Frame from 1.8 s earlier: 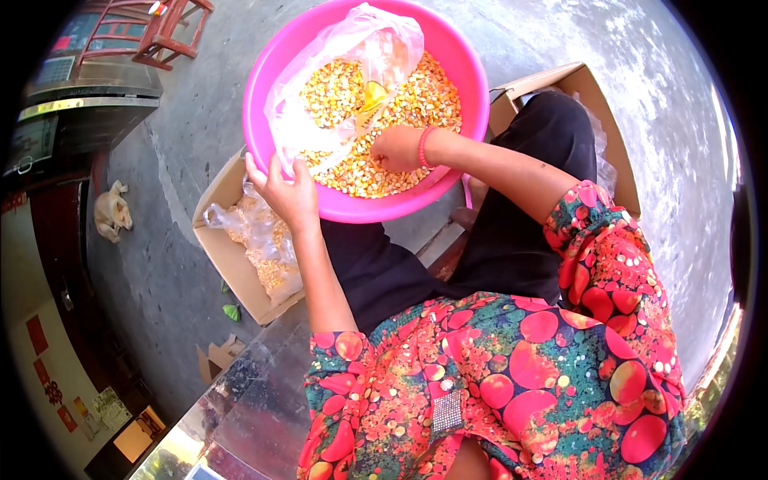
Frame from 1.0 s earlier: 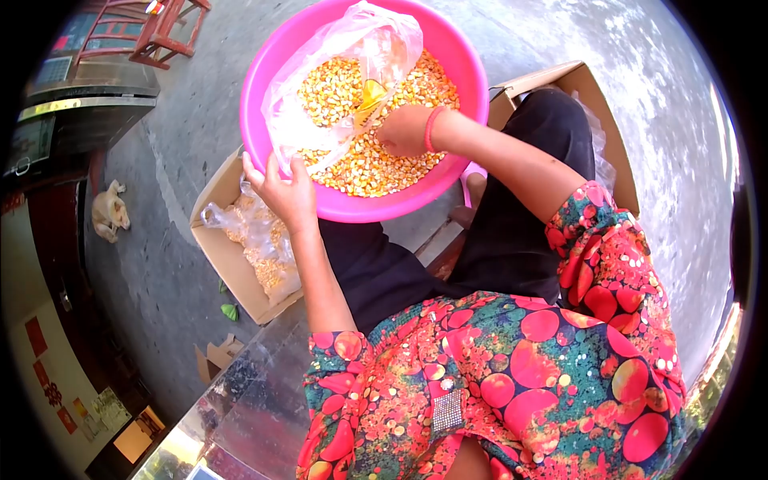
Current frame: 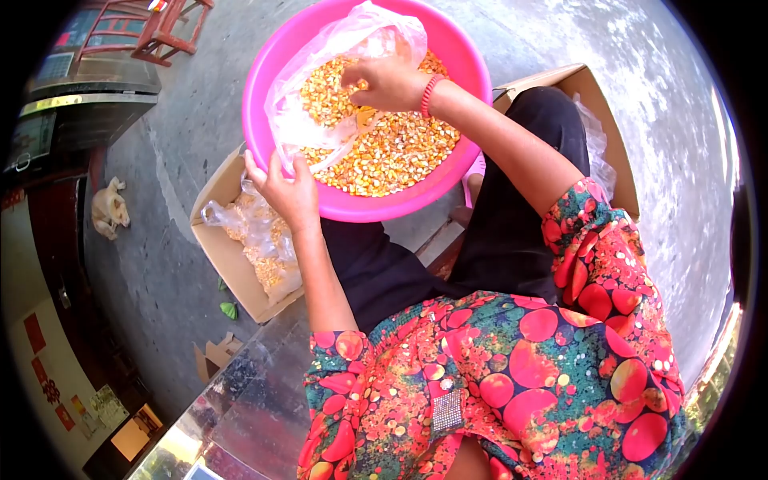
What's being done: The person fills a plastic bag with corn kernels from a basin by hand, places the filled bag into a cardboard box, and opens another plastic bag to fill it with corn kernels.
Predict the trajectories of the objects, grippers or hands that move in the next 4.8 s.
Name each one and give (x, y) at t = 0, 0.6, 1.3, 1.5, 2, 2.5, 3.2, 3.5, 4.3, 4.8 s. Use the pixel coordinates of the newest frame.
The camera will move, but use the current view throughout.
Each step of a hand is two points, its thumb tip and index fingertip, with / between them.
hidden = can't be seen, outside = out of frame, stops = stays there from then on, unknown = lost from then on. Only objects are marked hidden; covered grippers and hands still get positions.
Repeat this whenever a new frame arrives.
translucent plastic bag: (334, 82) (340, 83) (339, 86) (341, 81) (341, 81) (334, 84) (331, 83) (342, 81) (329, 100) (339, 83)
yellow corn kernels: (394, 144) (394, 144) (393, 143) (393, 141) (393, 143) (395, 143) (394, 142) (399, 127) (391, 145) (392, 141)
left hand: (297, 156)/(276, 147) (297, 156)/(278, 146) (296, 156)/(276, 148) (299, 152)/(284, 142) (306, 125)/(300, 120) (282, 122)/(288, 105) (273, 115)/(282, 104) (263, 123)/(282, 104) (283, 129)/(290, 114) (258, 133)/(277, 110)
right hand: (350, 99)/(346, 96) (389, 165)/(392, 164) (408, 113)/(412, 110) (412, 131)/(416, 127) (387, 159)/(390, 159) (329, 66)/(327, 64) (363, 81)/(356, 77) (359, 170)/(347, 160) (334, 104)/(325, 104) (378, 159)/(377, 156)

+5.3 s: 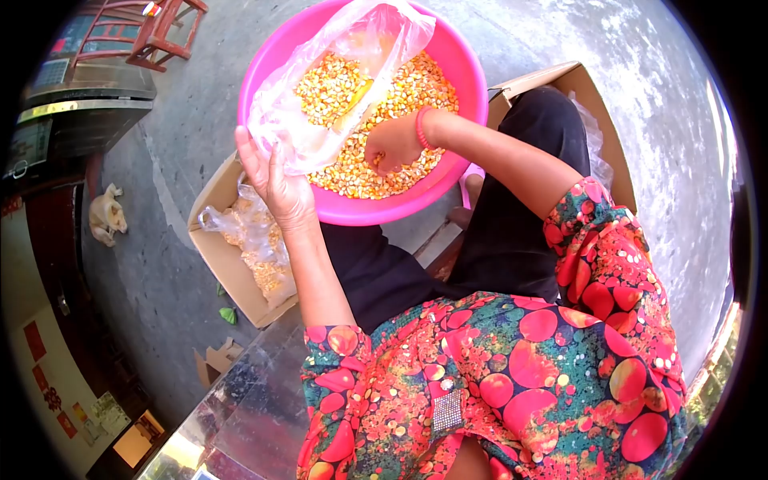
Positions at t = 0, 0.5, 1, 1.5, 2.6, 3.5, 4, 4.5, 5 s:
left hand: (276, 145)/(246, 127) (311, 139)/(275, 110) (326, 139)/(270, 106) stops
right hand: (383, 169)/(385, 170) (332, 87)/(319, 71) (383, 175)/(373, 166) (358, 141)/(345, 139) (385, 167)/(386, 172) (387, 177)/(383, 169) (351, 124)/(346, 125) (416, 109)/(420, 105) (403, 140)/(402, 142)

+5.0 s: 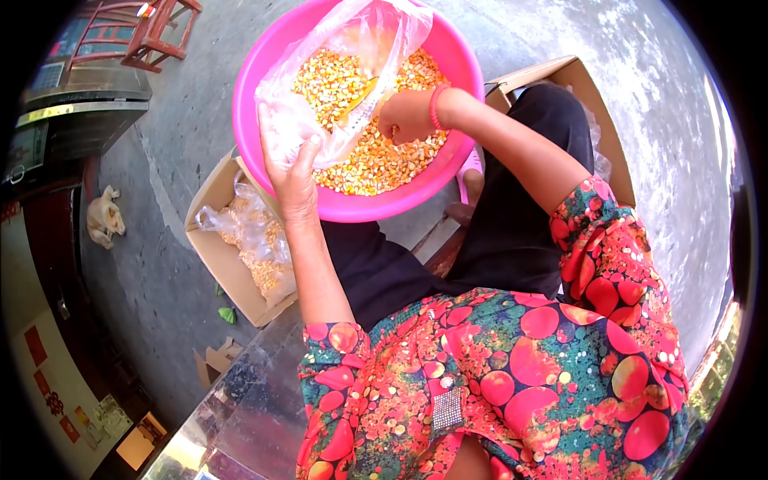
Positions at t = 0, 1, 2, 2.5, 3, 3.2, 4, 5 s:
right hand: (398, 136)/(398, 138) (384, 162)/(382, 157) (385, 139)/(389, 143) (383, 161)/(381, 158) (339, 93)/(325, 83) (372, 106)/(365, 111) (382, 154)/(386, 157) (382, 167)/(379, 160)

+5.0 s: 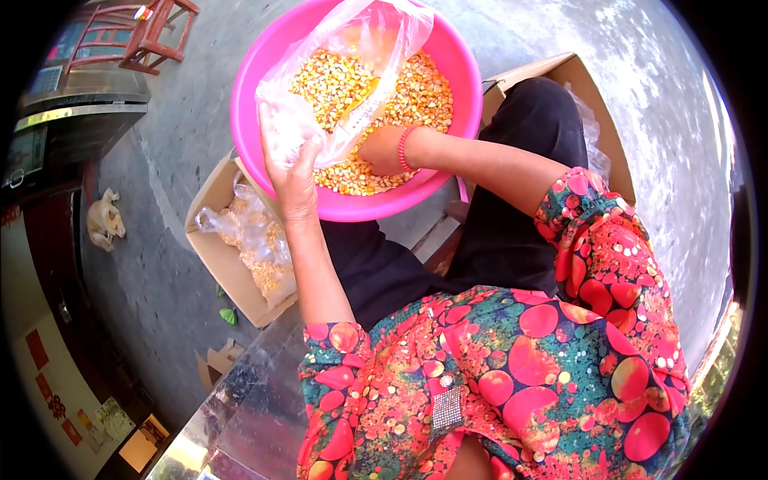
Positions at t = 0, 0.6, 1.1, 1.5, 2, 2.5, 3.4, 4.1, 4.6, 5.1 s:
right hand: (379, 167)/(376, 160) (344, 89)/(332, 87) (390, 143)/(386, 132) (374, 162)/(371, 159) (335, 80)/(331, 80) (379, 162)/(375, 152) (328, 103)/(327, 101) (381, 164)/(379, 158) (387, 153)/(386, 159) (396, 129)/(404, 132)

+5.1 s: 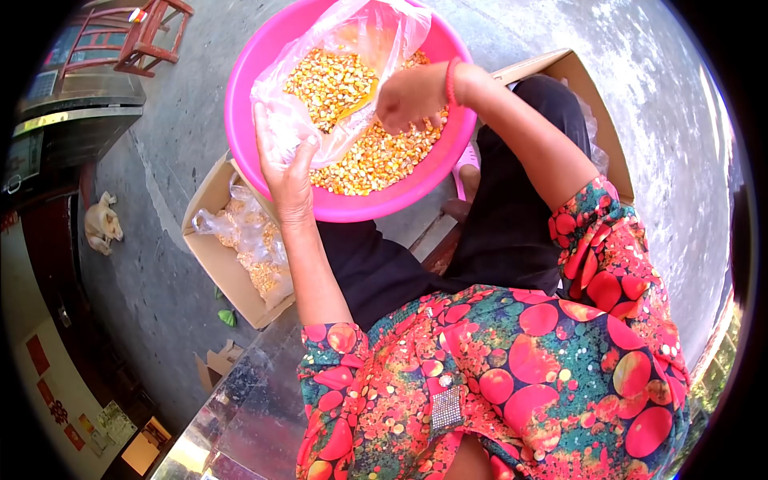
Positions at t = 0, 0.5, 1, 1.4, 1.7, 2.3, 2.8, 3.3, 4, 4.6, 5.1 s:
right hand: (392, 126)/(401, 130) (380, 156)/(382, 151) (334, 89)/(328, 86) (400, 143)/(402, 139) (379, 165)/(379, 158) (338, 94)/(330, 90) (396, 141)/(396, 140) (378, 167)/(382, 166) (399, 145)/(404, 143) (371, 168)/(370, 165) (331, 87)/(318, 82)

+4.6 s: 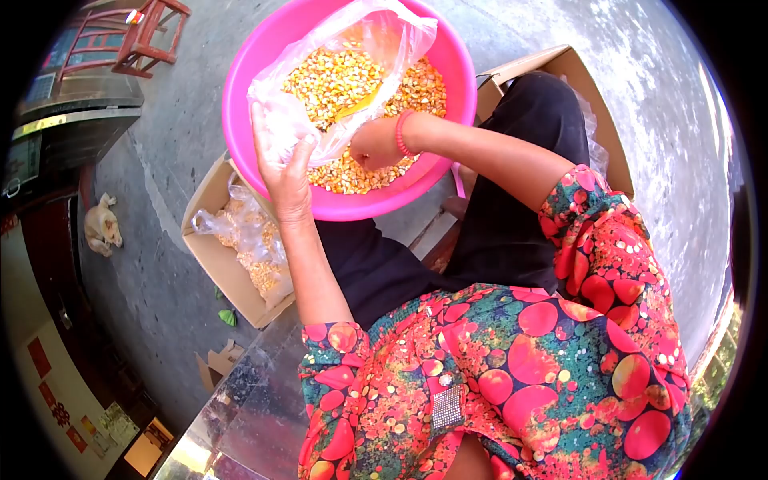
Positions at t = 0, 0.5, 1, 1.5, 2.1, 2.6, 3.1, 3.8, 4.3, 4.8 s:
right hand: (368, 167)/(367, 164) (326, 87)/(313, 82) (368, 163)/(369, 152) (381, 170)/(384, 169) (387, 136)/(392, 144) (370, 167)/(370, 161) (342, 94)/(346, 97) (375, 163)/(378, 158) (367, 157)/(370, 160) (394, 130)/(402, 130)

